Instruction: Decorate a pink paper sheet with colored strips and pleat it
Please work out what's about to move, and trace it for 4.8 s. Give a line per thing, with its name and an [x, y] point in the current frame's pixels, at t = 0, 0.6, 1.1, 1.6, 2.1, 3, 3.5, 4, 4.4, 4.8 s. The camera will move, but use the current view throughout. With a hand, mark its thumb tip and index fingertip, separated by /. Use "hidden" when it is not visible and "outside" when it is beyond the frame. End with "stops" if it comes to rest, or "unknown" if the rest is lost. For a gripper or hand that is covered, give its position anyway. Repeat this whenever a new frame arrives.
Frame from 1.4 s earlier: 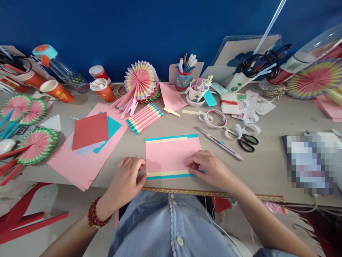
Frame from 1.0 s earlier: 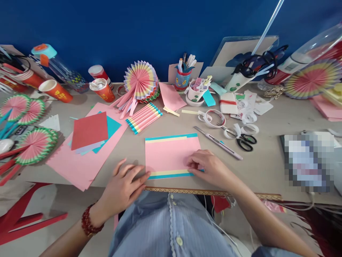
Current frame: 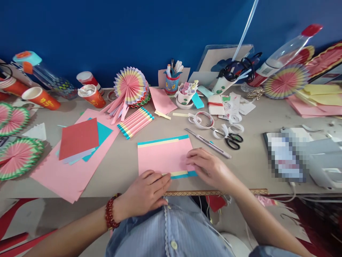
pink paper sheet with blue and yellow borders: [166, 157] [166, 158] [165, 157] [161, 154] [160, 154] [159, 154] [159, 153] [159, 153] [153, 157] [155, 157]
left hand: [167, 201]/[172, 183] [164, 202]/[171, 183] [168, 194]/[174, 173] [164, 181]/[171, 170] [171, 171]/[172, 171] [169, 160]/[168, 161] [168, 160]/[164, 163] [170, 160]/[167, 165] [166, 169]/[169, 160] [158, 173]/[162, 159]
right hand: [194, 165]/[184, 166] [197, 178]/[187, 172] [203, 173]/[196, 157] [187, 165]/[185, 149] [184, 166]/[180, 155] [183, 155]/[181, 156] [181, 157]/[179, 159] [179, 158]/[177, 160] [187, 163]/[180, 163] [190, 163]/[183, 162]

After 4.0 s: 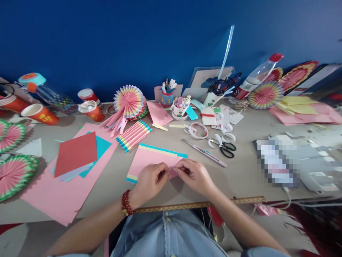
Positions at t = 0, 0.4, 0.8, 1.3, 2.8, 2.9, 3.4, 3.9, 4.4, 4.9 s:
pink paper sheet with blue and yellow borders: [158, 165] [152, 169] [153, 169] [152, 169] [152, 168] [156, 171] stops
short yellow paper strip: [160, 126] [160, 126] [160, 126] [160, 126] [160, 126] [160, 126] [160, 126] [168, 131] [171, 140] [177, 151]
left hand: [169, 172]/[167, 177] [165, 181]/[168, 172] [157, 186]/[161, 171] [157, 186]/[164, 172] [119, 164]/[124, 154] [120, 154]/[126, 148] [161, 126]/[162, 128] [167, 128]/[165, 131] [174, 124]/[174, 127] [178, 149]/[173, 152]
right hand: [178, 169]/[175, 172] [185, 174]/[179, 174] [188, 174]/[181, 173] [186, 169]/[179, 163] [176, 160]/[173, 161] [176, 160]/[173, 162] [177, 159]/[174, 161] [177, 158]/[174, 160] [178, 157]/[175, 159] [183, 150]/[178, 148]

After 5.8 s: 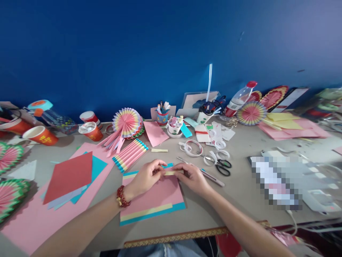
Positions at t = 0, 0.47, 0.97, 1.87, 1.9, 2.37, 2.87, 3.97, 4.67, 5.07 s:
short yellow paper strip: [170, 173] [172, 172] [171, 177] [173, 178] [172, 175] [166, 165] [161, 160] [155, 156] [152, 155] [152, 155]
black-handled scissors: [219, 164] [219, 164] [219, 164] [219, 164] [219, 164] [222, 166] [244, 167] [171, 185] [169, 185] [169, 183]
left hand: [164, 171]/[166, 167] [158, 186]/[164, 182] [156, 193]/[164, 188] [174, 179]/[168, 182] [173, 176]/[167, 180] [167, 167]/[164, 171] [162, 162]/[159, 166] [158, 160]/[155, 166] stops
right hand: [175, 172]/[172, 169] [177, 170]/[174, 171] [177, 175]/[176, 177] [195, 169]/[192, 170] [201, 167]/[198, 167] [232, 174]/[227, 168] [247, 168]/[251, 169] [171, 199]/[173, 195] [165, 197]/[171, 194] [164, 196]/[171, 195]

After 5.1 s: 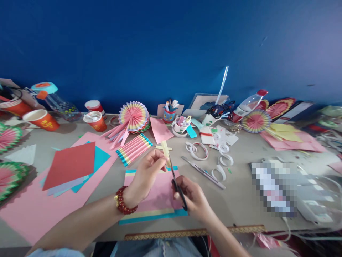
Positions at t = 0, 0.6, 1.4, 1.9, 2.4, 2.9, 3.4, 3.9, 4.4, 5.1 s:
short yellow paper strip: [166, 151] [166, 152] [165, 151] [165, 151] [166, 152] [167, 152] [168, 154] [169, 154] [170, 157] [171, 158]
left hand: [166, 158]/[164, 162] [166, 159]/[164, 161] [166, 158]/[164, 162] [167, 157]/[164, 162] [167, 157]/[163, 162] [167, 159]/[164, 163] [169, 160]/[166, 163] [170, 161]/[166, 165] [172, 163]/[167, 167] [173, 165]/[168, 169]
right hand: [171, 193]/[176, 192] [171, 193]/[177, 192] [172, 191]/[178, 192] [172, 190]/[178, 192] [172, 189]/[178, 192] [172, 191]/[177, 192] [172, 191]/[177, 192] [171, 189]/[176, 191] [171, 188]/[177, 191] [172, 186]/[176, 190]

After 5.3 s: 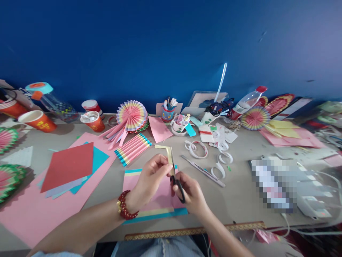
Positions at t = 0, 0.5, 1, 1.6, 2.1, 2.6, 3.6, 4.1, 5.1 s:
short yellow paper strip: [169, 157] [170, 158] [167, 155] [166, 159] [171, 173] [173, 174] [170, 169] [167, 172] [167, 172]
black-handled scissors: [175, 177] [175, 176] [184, 162] [184, 163] [187, 150] stops
left hand: [172, 164]/[167, 168] [173, 164]/[167, 169] [169, 158]/[166, 164] [164, 164]/[162, 164] [163, 174]/[163, 178] [154, 194]/[162, 186] [156, 194]/[162, 192] [157, 183]/[163, 178] [156, 183]/[164, 177]
right hand: [171, 184]/[176, 189] [172, 183]/[177, 187] [181, 167]/[188, 171] [188, 168]/[191, 165] [178, 178]/[174, 168] [183, 172]/[184, 175] [179, 164]/[180, 168] [176, 168]/[178, 172] [175, 168]/[176, 172]

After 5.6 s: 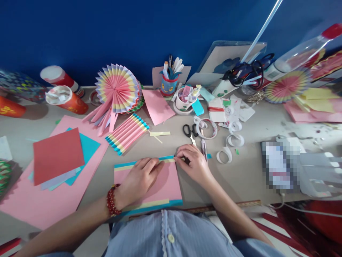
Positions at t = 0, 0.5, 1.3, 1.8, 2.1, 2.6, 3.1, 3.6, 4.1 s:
short yellow paper strip: [168, 160] [168, 160] [168, 160] [168, 160] [177, 159] [177, 159] [176, 158] [173, 161] [173, 160]
left hand: [157, 171]/[164, 165] [157, 172]/[165, 164] [156, 172]/[165, 164] [156, 171]/[165, 164] [157, 172]/[163, 165] [163, 173]/[171, 165] [165, 169]/[172, 162] [165, 170]/[172, 161] [166, 172]/[172, 161]
right hand: [177, 156]/[178, 160] [177, 156]/[178, 160] [177, 157]/[178, 160] [174, 169]/[167, 164] [190, 164]/[183, 158] [184, 161]/[180, 158] [182, 162]/[178, 155] [181, 165]/[175, 159] [180, 164]/[176, 160]

